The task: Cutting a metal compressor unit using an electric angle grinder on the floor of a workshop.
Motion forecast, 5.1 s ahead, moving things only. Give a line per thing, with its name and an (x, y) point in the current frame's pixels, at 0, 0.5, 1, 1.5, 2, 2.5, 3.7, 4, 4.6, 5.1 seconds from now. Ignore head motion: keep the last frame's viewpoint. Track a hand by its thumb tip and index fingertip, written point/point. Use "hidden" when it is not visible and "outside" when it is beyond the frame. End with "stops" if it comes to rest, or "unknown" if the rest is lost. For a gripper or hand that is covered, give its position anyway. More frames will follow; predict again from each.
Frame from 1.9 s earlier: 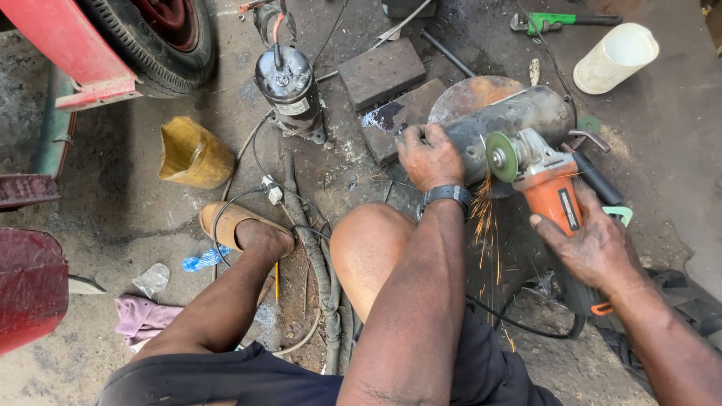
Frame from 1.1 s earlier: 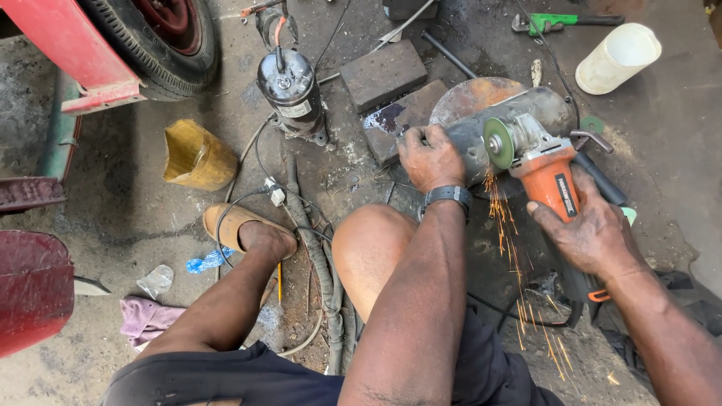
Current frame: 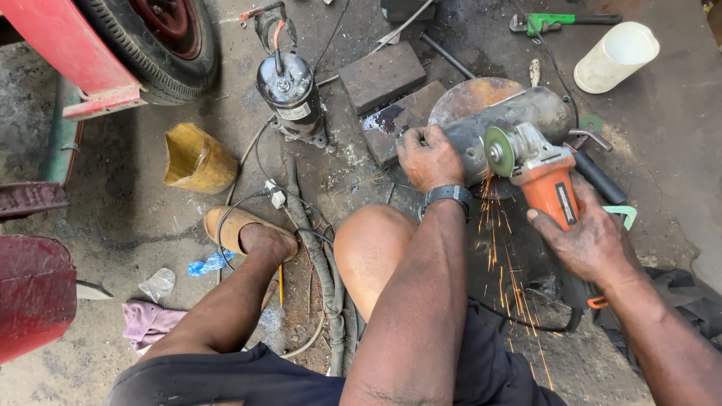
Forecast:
orange angle grinder: (553, 201) (553, 209) (552, 212) (551, 202) (551, 199) (552, 201) (550, 204) (549, 205) (551, 216) (548, 208)
right hand: (532, 214)/(574, 178) (534, 224)/(569, 186) (535, 229)/(567, 194) (532, 217)/(563, 187) (531, 214)/(573, 178) (532, 216)/(573, 179) (532, 219)/(569, 180) (530, 219)/(567, 185) (532, 230)/(571, 192) (528, 222)/(568, 186)

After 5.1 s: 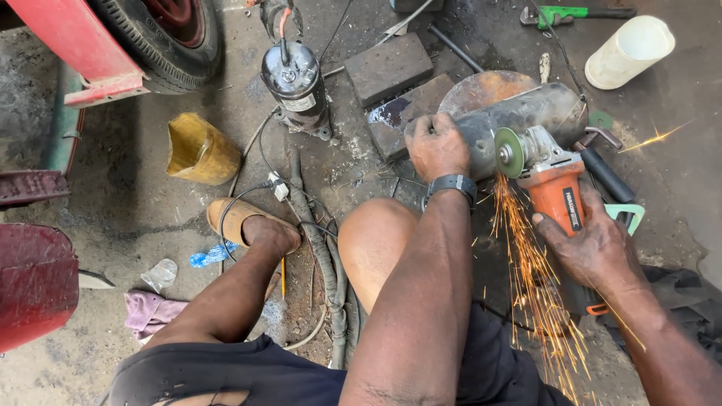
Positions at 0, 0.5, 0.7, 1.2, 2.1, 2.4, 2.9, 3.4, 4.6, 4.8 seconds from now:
orange angle grinder: (558, 204) (557, 207) (557, 207) (555, 211) (551, 228) (553, 249) (571, 189) (644, 86) (291, 72) (255, 68)
dusty grey compressor cylinder: (516, 125) (515, 125) (516, 125) (515, 127) (515, 125) (515, 127) (519, 128) (504, 137) stops
left hand: (442, 121)/(449, 124) (438, 118)/(446, 123) (438, 118)/(446, 123) (438, 118)/(444, 122) (436, 116)/(437, 114) (438, 114)/(439, 116) (454, 106)/(450, 107) (595, 237)/(593, 141) (317, 165)/(303, 112) (285, 166)/(270, 122)
right hand: (538, 218)/(580, 182) (537, 222)/(578, 188) (538, 222)/(576, 189) (538, 224)/(575, 192) (534, 242)/(574, 207) (539, 258)/(564, 237) (566, 192)/(573, 171) (649, 90)/(628, 77) (276, 59)/(269, 84) (269, 52)/(259, 64)

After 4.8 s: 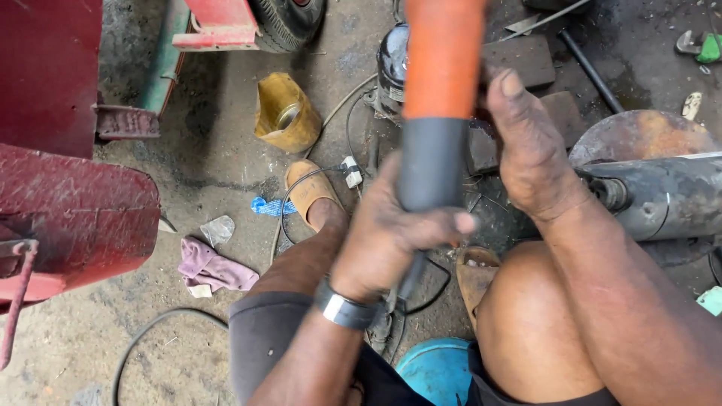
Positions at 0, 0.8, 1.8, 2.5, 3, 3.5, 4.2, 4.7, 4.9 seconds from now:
orange angle grinder: (442, 79) (257, 205) (271, 248) (275, 254) (270, 253) (277, 250) stops
dusty grey compressor cylinder: (668, 197) (668, 197) (668, 197) (668, 197) (668, 197) (668, 197) (666, 205) (671, 204) (701, 166)
left hand: (470, 221)/(440, 149) (283, 234)/(278, 231) (299, 265)/(294, 268) (276, 268)/(271, 271) (207, 251)/(203, 250) (520, 47)/(519, 77) (568, 152)/(555, 181) (590, 150)/(559, 155) (616, 120)/(584, 106)
right hand: (501, 77)/(454, 77) (433, 138)/(440, 106) (392, 157)/(399, 125) (390, 157)/(398, 121) (535, 85)/(548, 50) outside outside outside outside

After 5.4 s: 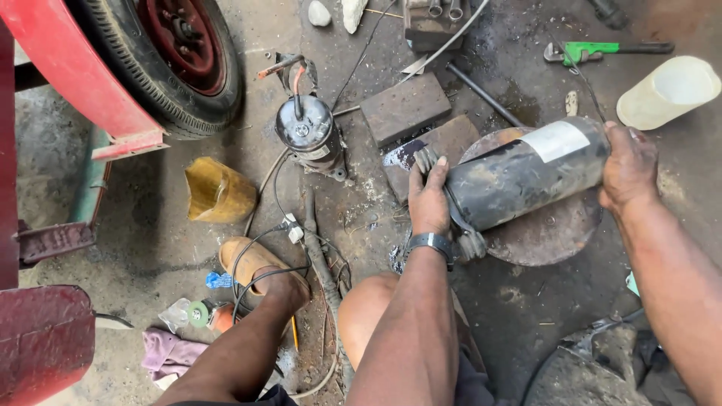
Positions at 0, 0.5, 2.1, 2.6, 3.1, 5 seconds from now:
orange angle grinder: (224, 318) (224, 318) (224, 318) (225, 317) (201, 318) outside
dusty grey compressor cylinder: (525, 175) (539, 198) (504, 185) stops
left hand: (444, 160)/(422, 157) (459, 163)/(439, 158) (213, 315)/(214, 322) (259, 313)/(243, 332) (229, 319)/(225, 326) outside/(675, 337)
right hand: (611, 123)/(614, 146) (641, 176)/(640, 191) unknown

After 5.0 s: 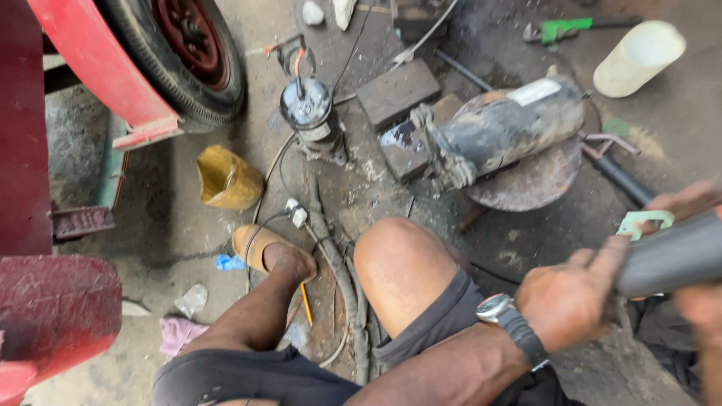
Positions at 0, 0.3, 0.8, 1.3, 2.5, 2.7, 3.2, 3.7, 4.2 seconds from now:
orange angle grinder: (694, 248) (714, 211) (695, 207) (607, 218) (577, 208) (575, 207) (578, 195) (579, 183) (580, 176)
dusty grey compressor cylinder: (507, 131) (507, 131) (507, 131) (494, 115) (507, 123) (507, 121) (511, 120) stops
left hand: (614, 309)/(627, 231) (602, 282)/(603, 217) (487, 170)/(473, 159) (455, 149)/(440, 140) (447, 136)/(437, 128) (448, 137)/(438, 127) (446, 136)/(433, 130) stops

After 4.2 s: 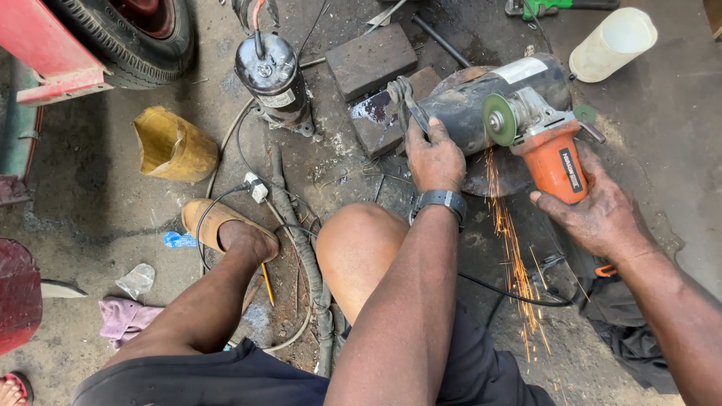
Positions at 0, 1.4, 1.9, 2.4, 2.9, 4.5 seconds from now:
orange angle grinder: (557, 169) (554, 160) (551, 153) (555, 164) (557, 171) (571, 183)
right hand: (537, 198)/(577, 143) (535, 190)/(570, 141) (532, 186)/(565, 140) (534, 192)/(567, 155) (537, 200)/(566, 158) (546, 216)/(582, 168)

